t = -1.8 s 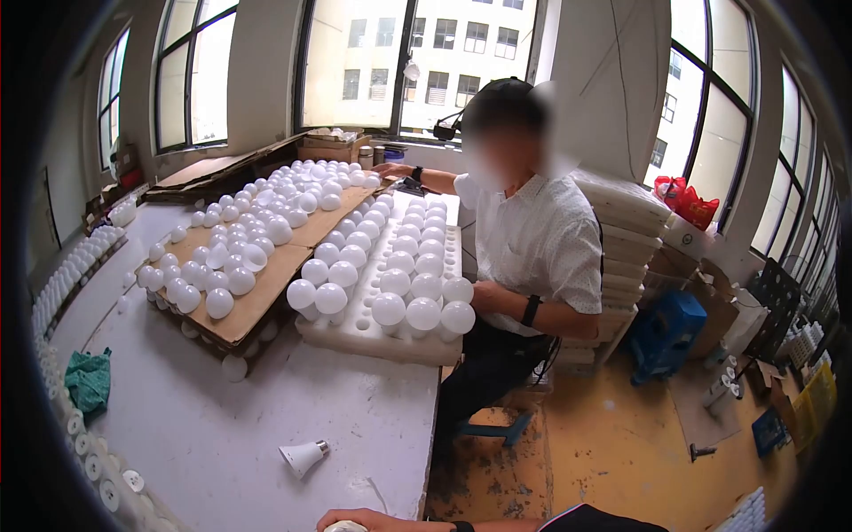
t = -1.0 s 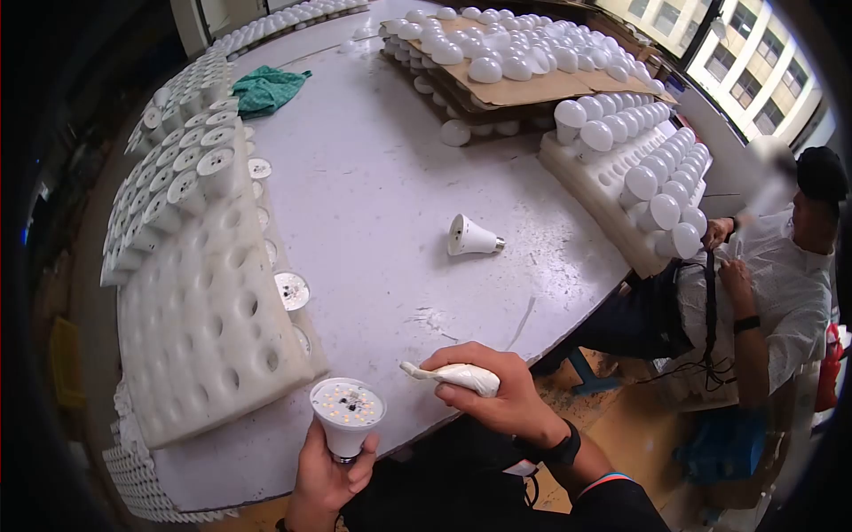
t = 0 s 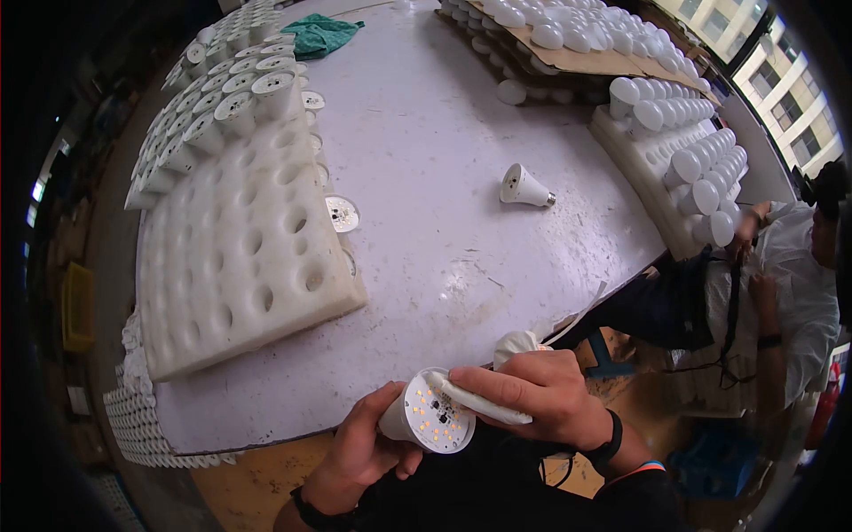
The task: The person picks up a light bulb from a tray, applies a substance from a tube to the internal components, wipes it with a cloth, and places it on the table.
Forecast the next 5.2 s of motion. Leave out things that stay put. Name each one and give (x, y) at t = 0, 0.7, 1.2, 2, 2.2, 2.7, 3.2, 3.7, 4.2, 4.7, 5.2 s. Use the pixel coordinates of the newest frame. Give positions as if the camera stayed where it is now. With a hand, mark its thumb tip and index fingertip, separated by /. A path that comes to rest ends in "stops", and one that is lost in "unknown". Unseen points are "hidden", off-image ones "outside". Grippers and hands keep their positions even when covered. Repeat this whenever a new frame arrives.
white glue squeeze bag: (495, 399) (502, 405) (506, 395) (523, 387) (569, 356) (584, 321) (528, 314) (501, 331) (489, 345) (498, 391) (488, 404)
white LED bulb body: (426, 414) (429, 415) (433, 401) (437, 385) (479, 300) (555, 237) (556, 216) stops
white LED bulb body: (138, 197) (138, 197) (138, 197) (138, 197) (138, 197) (138, 197) (138, 197) (134, 199) (104, 212) (372, 400) (414, 412)
left hand: (383, 383)/(427, 404) (386, 390)/(427, 396) (384, 411)/(405, 379) (398, 422)/(380, 387) (449, 303)/(457, 290) (543, 248)/(538, 226) (202, 234)/(221, 220) (142, 195)/(138, 194) (89, 215)/(110, 205) (320, 376)/(382, 383) (356, 383)/(407, 388)
right hand: (482, 404)/(463, 372) (491, 404)/(478, 378) (501, 397)/(493, 373) (492, 395)/(502, 373) (543, 375)/(542, 330) (585, 313)/(562, 310) (511, 316)/(504, 293) (481, 329)/(474, 307) (473, 342)/(482, 316) (470, 392)/(466, 357) (470, 400)/(455, 373)

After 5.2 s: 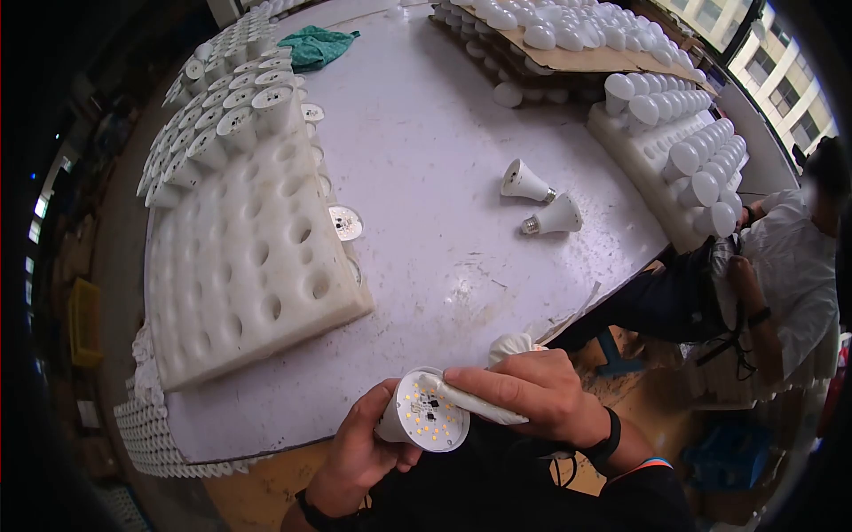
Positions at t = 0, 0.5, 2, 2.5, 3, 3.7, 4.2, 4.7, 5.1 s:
white glue squeeze bag: (493, 402) (493, 399) (549, 360) (612, 336) (571, 326) (513, 341) (503, 354) (514, 390) (509, 400)
white LED bulb body: (421, 412) (429, 413) (447, 313) (586, 243) (580, 180) stops
white LED bulb body: (162, 194) (162, 194) (162, 194) (162, 194) (162, 194) (160, 196) (137, 220) (416, 397) (440, 410)
left hand: (364, 386)/(414, 390) (379, 385)/(421, 390) (421, 333)/(424, 304) (580, 248)/(579, 233) (468, 342)/(473, 319) (172, 189)/(169, 185) (113, 216)/(151, 188) (360, 375)/(414, 383) (386, 381)/(434, 391)
right hand: (476, 399)/(458, 372) (482, 396)/(462, 371) (525, 369)/(518, 342) (598, 331)/(592, 308) (569, 317)/(558, 312) (498, 330)/(488, 313) (477, 357)/(471, 330) (489, 391)/(485, 358) (495, 397)/(483, 365)

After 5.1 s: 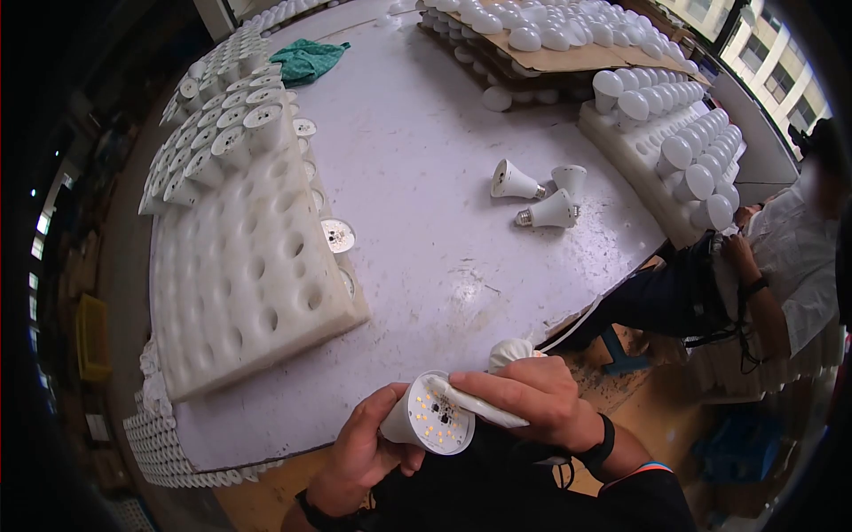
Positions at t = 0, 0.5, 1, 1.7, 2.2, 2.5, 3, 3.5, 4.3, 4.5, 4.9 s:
white glue squeeze bag: (493, 404) (493, 407) (495, 405) (494, 407) (508, 396) (559, 355) (581, 341) (543, 329) (506, 341) (507, 354) (506, 385)
white LED bulb body: (429, 415) (431, 419) (425, 411) (424, 405) (430, 402) (429, 314) (543, 258) (550, 226) stops
white LED bulb body: (180, 190) (180, 190) (180, 190) (180, 190) (180, 190) (180, 190) (180, 190) (180, 190) (160, 193) (169, 235) (376, 377)
left hand: (377, 387)/(424, 396) (382, 391)/(425, 397) (373, 403)/(399, 380) (390, 435)/(385, 432) (403, 432)/(388, 426) (391, 322)/(416, 315) (533, 262)/(529, 248) (322, 230)/(344, 223) (172, 190)/(168, 194) (151, 235)/(186, 215) (317, 370)/(373, 373)
right hand: (481, 402)/(463, 371) (479, 405)/(462, 378) (480, 399)/(471, 374) (474, 409)/(489, 391) (482, 404)/(488, 394) (544, 352)/(536, 331) (569, 337)/(561, 322) (534, 320)/(524, 306) (496, 337)/(487, 324) (484, 356)/(478, 333) (481, 387)/(478, 356)

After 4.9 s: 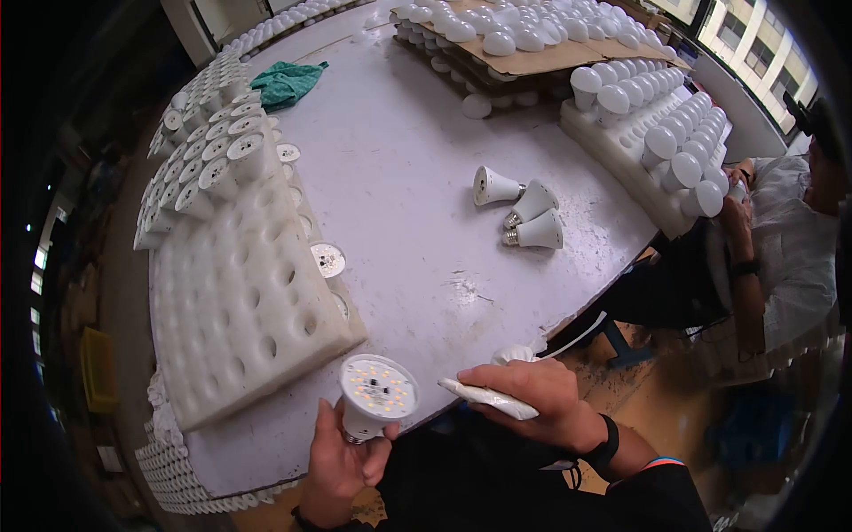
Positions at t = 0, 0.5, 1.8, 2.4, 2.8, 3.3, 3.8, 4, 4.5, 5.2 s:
white glue squeeze bag: (499, 396) (490, 413) (493, 412) (500, 409) (568, 351) (576, 344) (532, 334) (512, 340) (495, 347) (501, 396)
white LED bulb body: (374, 396) (430, 428) (429, 415) (427, 422) (473, 309) (544, 250) (538, 238) stops
white LED bulb body: (194, 201) (194, 201) (194, 201) (194, 201) (194, 201) (194, 201) (194, 201) (194, 201) (185, 207) (293, 391)
left hand: (317, 393)/(372, 393) (374, 408)/(420, 412) (390, 451)/(391, 420) (395, 439)/(380, 444) (438, 338)/(437, 311) (523, 256)/(523, 243) (219, 225)/(230, 223) (190, 217)/(188, 217) (201, 197)/(196, 200) (247, 387)/(311, 381)
right hand: (476, 400)/(468, 371) (473, 411)/(458, 383) (477, 413)/(475, 394) (476, 419)/(483, 407) (554, 349)/(542, 335) (584, 335)/(561, 333) (525, 330)/(513, 321) (506, 327)/(488, 324) (477, 341)/(471, 325) (477, 398)/(468, 372)

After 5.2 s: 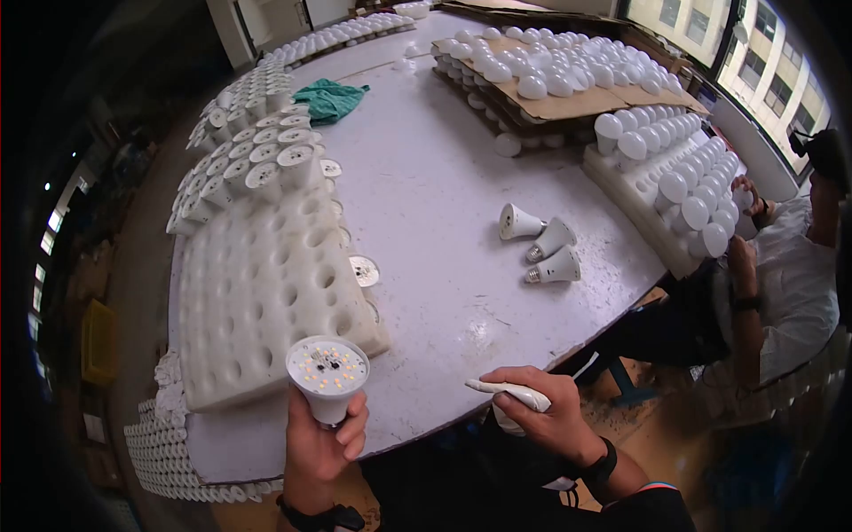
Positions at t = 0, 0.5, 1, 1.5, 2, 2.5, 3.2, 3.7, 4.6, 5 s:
white glue squeeze bag: (516, 398) (504, 425) (497, 425) (502, 425) (504, 422) (503, 429) (573, 386) (578, 361) (533, 357) (526, 386)
white LED bulb body: (328, 379) (448, 435) (451, 438) (449, 432) (452, 418) (453, 420) (504, 332) (562, 258) stops
white LED bulb body: (265, 182) (265, 182) (265, 182) (265, 182) (265, 182) (265, 182) (265, 182) (265, 182) (244, 179) (319, 358)
left hand: (281, 371)/(344, 372) (401, 418)/(444, 426) (408, 415)/(448, 427) (398, 419)/(433, 418) (417, 446)/(414, 404) (414, 458)/(407, 436) (453, 338)/(471, 340) (517, 299)/(516, 284) (252, 172)/(252, 179) (279, 351)/(338, 352)
right hand: (495, 398)/(490, 374) (486, 425)/(478, 397) (485, 426)/(471, 399) (492, 422)/(480, 398) (496, 422)/(494, 403) (485, 431)/(497, 417) (560, 389)/(549, 377) (567, 358)/(562, 345) (523, 343)/(513, 336) (502, 385)/(501, 359)

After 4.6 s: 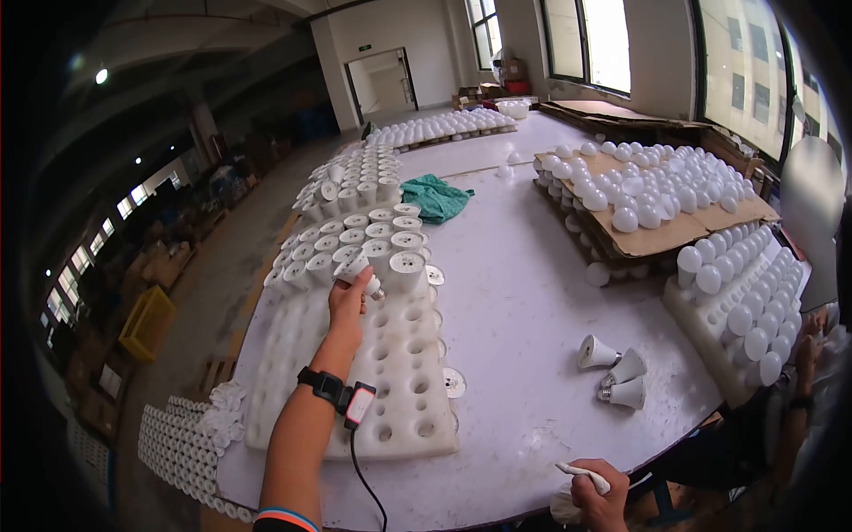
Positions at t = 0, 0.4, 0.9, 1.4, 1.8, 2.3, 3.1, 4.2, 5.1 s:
white glue squeeze bag: (583, 481) (571, 504) (554, 524) (567, 517) (567, 514) (566, 515) (545, 518) (533, 522) (538, 522)
white LED bulb body: (357, 273) (406, 453) (502, 525) (459, 503) (356, 461) (442, 499) (453, 506) (490, 524) (492, 516)
left hand: (367, 270)/(364, 274) (371, 439)/(423, 452) (471, 504)/(500, 520) (398, 493)/(437, 483) (336, 482)/(360, 456) (414, 482)/(448, 488) (433, 486)/(458, 494) (454, 502)/(487, 510) (457, 523)/(470, 502)
right hand: (578, 470)/(571, 462) (552, 500)/(558, 481) (541, 523)/(543, 499) (546, 518)/(554, 495) (546, 514)/(551, 494) (546, 514)/(554, 493) (527, 517)/(530, 497) (519, 521)/(519, 499) (533, 522)/(533, 504)

